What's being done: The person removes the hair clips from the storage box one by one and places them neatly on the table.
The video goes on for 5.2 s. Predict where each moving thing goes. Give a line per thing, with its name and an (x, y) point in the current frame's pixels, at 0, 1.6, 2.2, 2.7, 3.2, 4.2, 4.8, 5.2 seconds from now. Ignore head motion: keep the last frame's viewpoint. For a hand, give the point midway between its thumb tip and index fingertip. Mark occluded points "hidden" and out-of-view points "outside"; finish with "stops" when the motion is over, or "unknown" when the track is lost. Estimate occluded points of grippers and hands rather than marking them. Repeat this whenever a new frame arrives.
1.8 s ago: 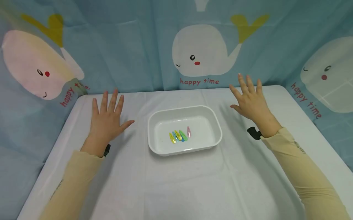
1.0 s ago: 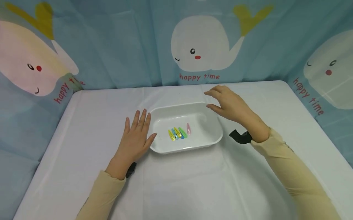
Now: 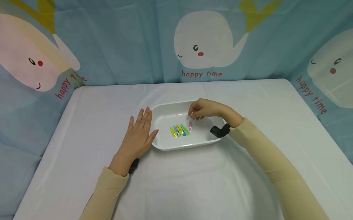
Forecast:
pink hair clip: (191, 126) (190, 126) (190, 126) (192, 125) (192, 123) (194, 115) (201, 112) (207, 109)
right hand: (188, 118) (187, 125) (187, 125) (188, 124) (189, 122) (190, 115) (199, 111) (205, 109)

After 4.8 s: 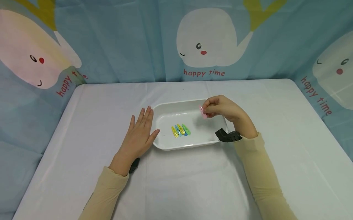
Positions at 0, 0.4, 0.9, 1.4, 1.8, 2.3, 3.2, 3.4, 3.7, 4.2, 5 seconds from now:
pink hair clip: (203, 112) (209, 109) (217, 107) (224, 105) (228, 104) (229, 107) (227, 115) stops
right hand: (201, 111) (207, 109) (214, 105) (222, 103) (226, 102) (227, 105) (223, 113) (224, 113) (226, 113) (228, 112) (230, 107)

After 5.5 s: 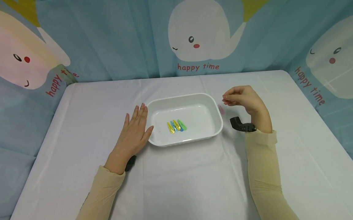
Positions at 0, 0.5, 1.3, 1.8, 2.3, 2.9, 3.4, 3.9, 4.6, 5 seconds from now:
right hand: (222, 97) (212, 99) (192, 105) (181, 110) (178, 115) (178, 121) (177, 124) (178, 123) stops

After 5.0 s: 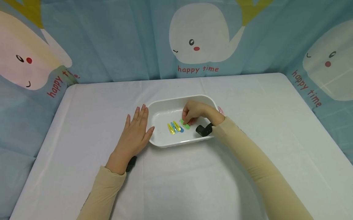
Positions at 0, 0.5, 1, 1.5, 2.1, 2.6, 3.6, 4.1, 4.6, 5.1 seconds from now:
green hair clip: (185, 124) (185, 123) (185, 116) (186, 114) (191, 108) (198, 103) (216, 99) (221, 100) (222, 101) (223, 103)
right hand: (181, 122) (181, 121) (181, 115) (183, 112) (188, 106) (196, 101) (214, 97) (219, 98) (220, 98) (222, 100)

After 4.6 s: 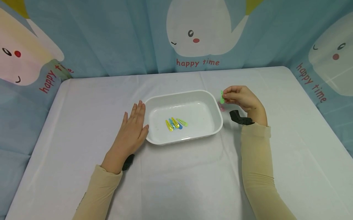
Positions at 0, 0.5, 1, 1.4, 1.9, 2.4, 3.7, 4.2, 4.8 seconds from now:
green hair clip: (222, 98) (224, 100) (225, 104) stops
right hand: (220, 94) (222, 96) (223, 101) (222, 103) (224, 103) (225, 103) (219, 91) (208, 94) (197, 100)

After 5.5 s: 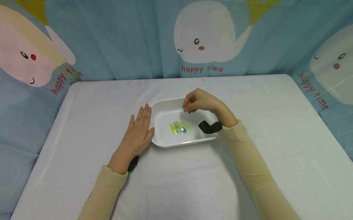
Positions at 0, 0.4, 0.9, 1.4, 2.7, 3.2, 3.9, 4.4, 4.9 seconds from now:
yellow-green hair clip: (186, 126) (186, 126) (186, 126) (187, 126) (189, 124) (189, 123) (189, 115) (197, 113) (201, 110)
right hand: (181, 109) (180, 115) (181, 120) (182, 124) (185, 124) (185, 123) (185, 115) (193, 112) (197, 110)

